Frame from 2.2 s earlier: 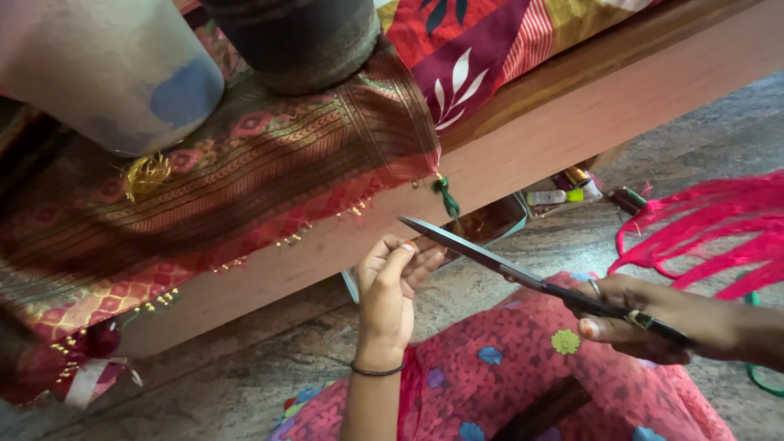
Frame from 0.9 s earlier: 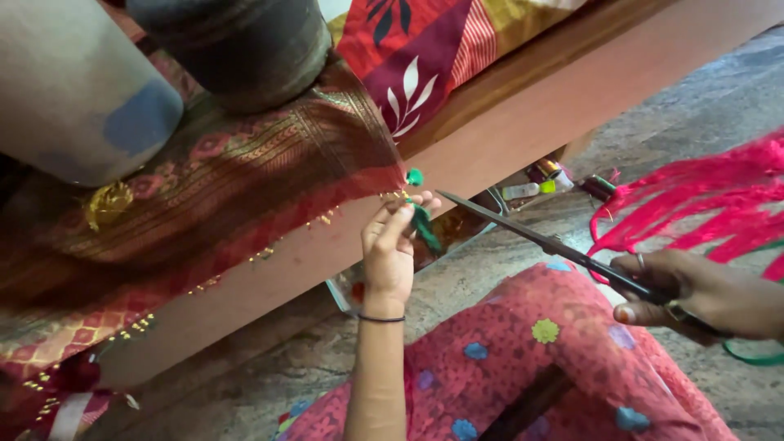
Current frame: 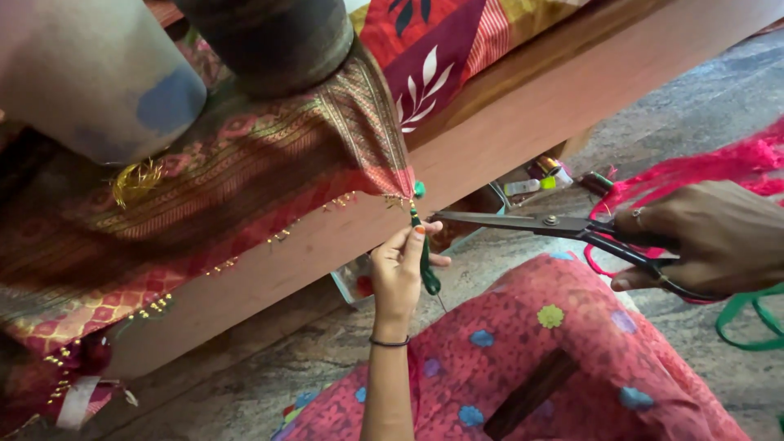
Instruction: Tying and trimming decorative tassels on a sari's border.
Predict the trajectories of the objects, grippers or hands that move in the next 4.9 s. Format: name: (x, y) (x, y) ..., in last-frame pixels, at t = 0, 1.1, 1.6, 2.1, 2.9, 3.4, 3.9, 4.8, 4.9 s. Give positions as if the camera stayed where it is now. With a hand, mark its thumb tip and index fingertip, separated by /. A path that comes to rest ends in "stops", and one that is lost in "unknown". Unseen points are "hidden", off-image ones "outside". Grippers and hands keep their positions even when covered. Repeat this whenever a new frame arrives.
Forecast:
black-handled scissors: (566, 228) (541, 225) (559, 247) hidden hidden hidden hidden hidden hidden
green thread bundle with needle: (428, 269) (433, 264) (438, 259) (437, 258) (546, 288) stops
left hand: (418, 229)/(436, 229) (418, 232)/(437, 233) (422, 228)/(439, 234) (415, 231)/(432, 228) (358, 260)/(355, 268) (418, 171)/(423, 154) (432, 182)/(440, 172) (437, 190)/(442, 177) (427, 191)/(441, 179)
right hand: (628, 289)/(640, 249) (591, 289)/(605, 237) (617, 318)/(623, 276) unknown

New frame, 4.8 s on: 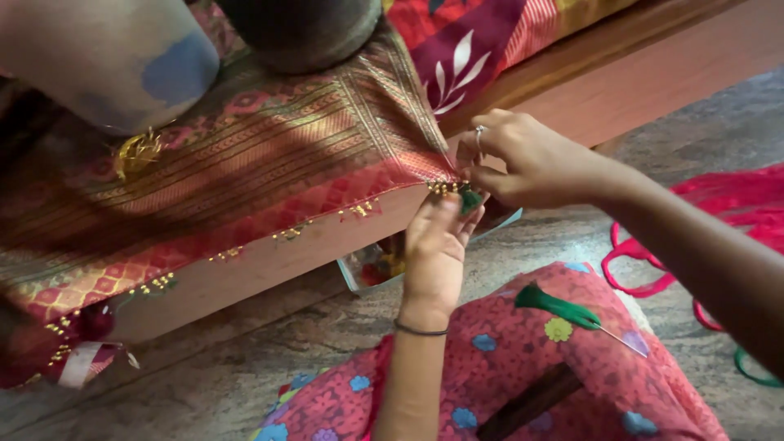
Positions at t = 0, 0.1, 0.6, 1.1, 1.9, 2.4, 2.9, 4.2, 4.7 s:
green thread bundle with needle: (559, 307) (559, 307) (559, 307) (559, 307) (562, 304) (556, 296) (492, 240) (453, 201) (448, 209)
left hand: (455, 200)/(461, 185) (444, 200)/(461, 187) (456, 210)/(439, 188) (434, 172)/(433, 166) (429, 180)/(435, 181) (428, 204)/(435, 207) (408, 209)/(418, 208) (428, 215)/(425, 213) (429, 217)/(424, 214)
right hand: (477, 173)/(469, 163) (476, 175)/(469, 166) (515, 198)/(521, 193) (624, 376)/(638, 372) (616, 360)/(598, 345) (597, 327)/(581, 313) (489, 221)/(483, 207) (449, 201)/(445, 205) (444, 205)/(446, 205)

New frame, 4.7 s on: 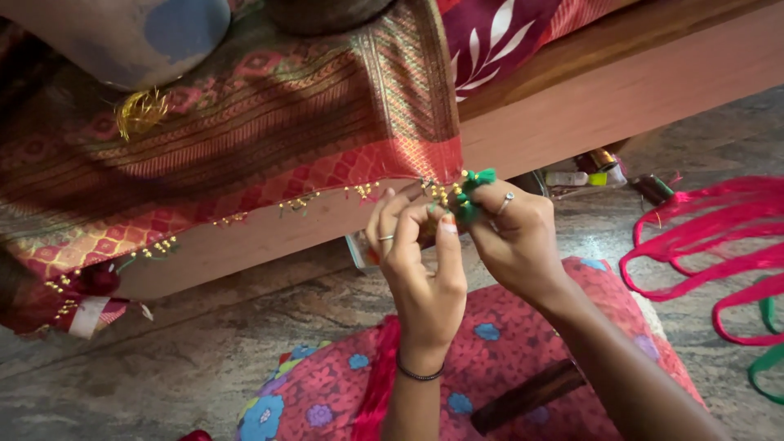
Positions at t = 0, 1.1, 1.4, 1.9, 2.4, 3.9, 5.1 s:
green thread bundle with needle: (468, 211) (471, 235) (473, 251) (472, 215) hidden (484, 237) (465, 242)
left hand: (447, 221)/(443, 217) (452, 230)/(454, 197) (453, 232)/(465, 209) (447, 199)/(468, 185) (448, 207)/(471, 193) (458, 184)/(477, 177) (434, 194)/(460, 213)
right hand: (464, 208)/(467, 208) (478, 206)/(464, 207) (471, 208)/(463, 206) (457, 181)/(450, 174) (463, 169)/(456, 156) (475, 154)/(460, 155) (446, 180)/(435, 175)

